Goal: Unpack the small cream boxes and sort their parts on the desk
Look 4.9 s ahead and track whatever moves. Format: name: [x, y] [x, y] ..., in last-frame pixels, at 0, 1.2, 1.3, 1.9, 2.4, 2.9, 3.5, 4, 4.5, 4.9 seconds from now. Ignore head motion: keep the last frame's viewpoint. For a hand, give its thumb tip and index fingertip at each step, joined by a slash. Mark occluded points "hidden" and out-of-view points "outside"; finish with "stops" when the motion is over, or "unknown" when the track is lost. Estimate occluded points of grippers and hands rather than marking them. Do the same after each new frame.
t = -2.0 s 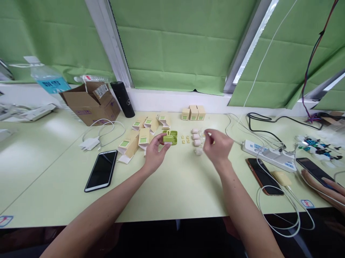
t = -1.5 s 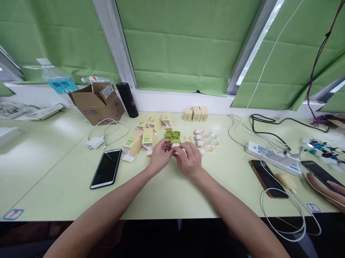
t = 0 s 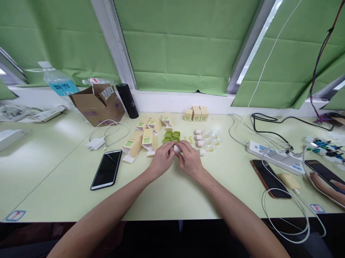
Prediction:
green plastic lid: [175, 145] [174, 144] [172, 141] [172, 141] [172, 142] [172, 142] [174, 142] [183, 147] [179, 151] [176, 151]
small white roll: [177, 149] [186, 140] [191, 137] [204, 156] [203, 159] stops
left hand: [171, 148]/[178, 144] [174, 148]/[176, 140] [172, 146]/[173, 137] [172, 145]/[172, 136] [173, 147]/[173, 138] [173, 146]/[173, 137] [175, 147]/[174, 137] [173, 146]/[174, 144] [172, 147]/[171, 157] [173, 145]/[174, 154]
right hand: [179, 152]/[174, 145] [187, 144]/[188, 138] [193, 140]/[194, 134] [206, 159]/[204, 155] [206, 161]/[203, 157] [207, 160]/[208, 151] [177, 149]/[174, 136] [182, 152]/[184, 141] [180, 154]/[178, 145] [180, 155]/[175, 143]

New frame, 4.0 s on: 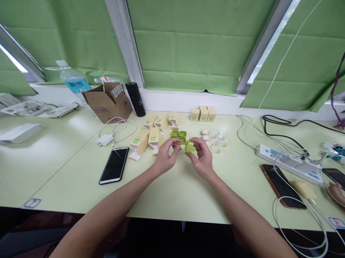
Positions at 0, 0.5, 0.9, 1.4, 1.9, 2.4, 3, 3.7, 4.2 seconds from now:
green plastic lid: [190, 148] [186, 151] [182, 151] [182, 151] [185, 148] [184, 151] [173, 139] [173, 147] [173, 148]
small yellow clip: [181, 145] [181, 148] hidden hidden hidden hidden [198, 144] [198, 148] [198, 148]
left hand: [180, 146]/[181, 144] [179, 146]/[177, 157] [179, 144]/[181, 153] [181, 144]/[183, 153] [182, 150]/[188, 147] [184, 156]/[190, 147] [178, 144]/[174, 134] [177, 152]/[172, 149] [180, 154]/[171, 153]
right hand: [188, 152]/[190, 141] [186, 155]/[185, 145] [186, 155]/[182, 143] [185, 155]/[181, 141] [184, 153]/[182, 143] [188, 151]/[183, 153] [201, 143]/[198, 146] [208, 140]/[204, 142] [179, 176]/[177, 178]

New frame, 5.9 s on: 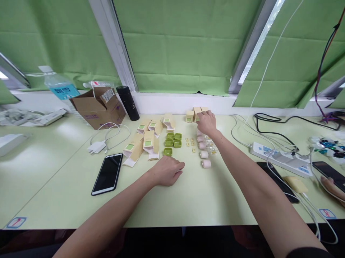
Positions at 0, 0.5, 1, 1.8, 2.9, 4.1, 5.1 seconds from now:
small cream box: [189, 116] [190, 116] [184, 131] [181, 162] [186, 162] [182, 162] [165, 145]
left hand: [179, 171]/[176, 174] [179, 172]/[177, 173] [170, 153]/[170, 151] [179, 162]/[181, 154] [182, 168]/[183, 159] [175, 164]/[185, 154] [158, 144]/[162, 137]
right hand: [199, 122]/[197, 117] [191, 120]/[189, 112] [192, 134]/[183, 126] [185, 164]/[188, 146] [197, 157]/[194, 153] [186, 162]/[186, 163] [189, 166]/[187, 164]

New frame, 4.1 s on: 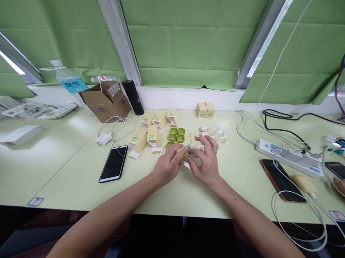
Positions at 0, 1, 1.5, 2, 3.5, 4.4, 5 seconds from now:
small cream box: [183, 153] [167, 137] [182, 139] [187, 136] [186, 142] [188, 144] [185, 140]
green plastic lid: [185, 156] [187, 162] stops
left hand: [178, 157]/[187, 147] [161, 136]/[165, 130] [172, 129]/[178, 129] [182, 148]/[176, 132] [184, 150]/[179, 136] [186, 147]/[185, 147] [180, 142]/[178, 146]
right hand: [189, 155]/[189, 157] [192, 160]/[189, 158] [186, 138]/[181, 139] [189, 139]/[188, 136] [190, 138]/[189, 136] [189, 142]/[190, 141] [191, 140]/[191, 143]

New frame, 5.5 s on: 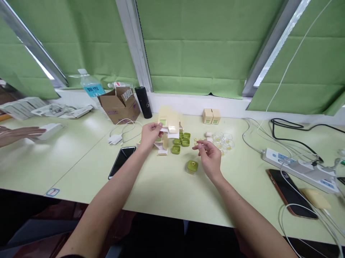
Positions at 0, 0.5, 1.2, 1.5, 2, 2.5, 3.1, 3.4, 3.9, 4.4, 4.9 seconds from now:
green plastic lid: [192, 166] [192, 166] [192, 166] [193, 164] [191, 160] [191, 159] [197, 152] [194, 157] [178, 142] [180, 144] [182, 147]
clear plastic cup: [191, 171] [191, 171] [191, 171] [192, 170] [188, 165] [188, 164] [190, 160] [190, 163] [194, 155] [231, 152] [230, 154]
small white roll: hidden hidden hidden hidden hidden hidden hidden [191, 161] [177, 147] [179, 149] [181, 151]
right hand: [198, 143]/[196, 143] [195, 146]/[193, 146] [202, 144]/[200, 145] [197, 157]/[195, 158] [194, 159]/[192, 161] [194, 157]/[191, 157] [200, 147]/[202, 150] [197, 148]/[197, 152] [201, 158]/[198, 162] [241, 156]/[235, 156] [230, 142]/[226, 142]

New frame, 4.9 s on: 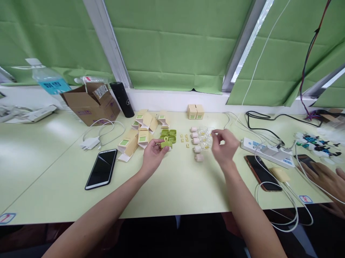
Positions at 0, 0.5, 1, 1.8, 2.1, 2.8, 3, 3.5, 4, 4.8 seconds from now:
green plastic lid: [166, 144] [172, 147] [171, 149] [171, 150] [171, 150] [174, 151] [171, 149] [168, 147] stops
small white roll: [167, 148] [173, 153] [176, 150] [174, 152] [175, 152] [186, 143] [193, 138] [196, 143] [190, 160] [201, 166]
left hand: [170, 146]/[163, 143] [170, 146]/[169, 151] [173, 152]/[174, 145] [170, 153]/[175, 144] [169, 152]/[175, 144] [173, 156]/[173, 146] [171, 154]/[170, 144] [167, 153]/[168, 143] stops
right hand: [213, 135]/[209, 135] [176, 155]/[172, 151] [178, 154]/[174, 146] [178, 155]/[172, 147] [178, 155]/[172, 147] [182, 147]/[186, 142] [190, 141]/[195, 136] [198, 146]/[196, 141] [193, 163]/[191, 159] [208, 168]/[202, 166]

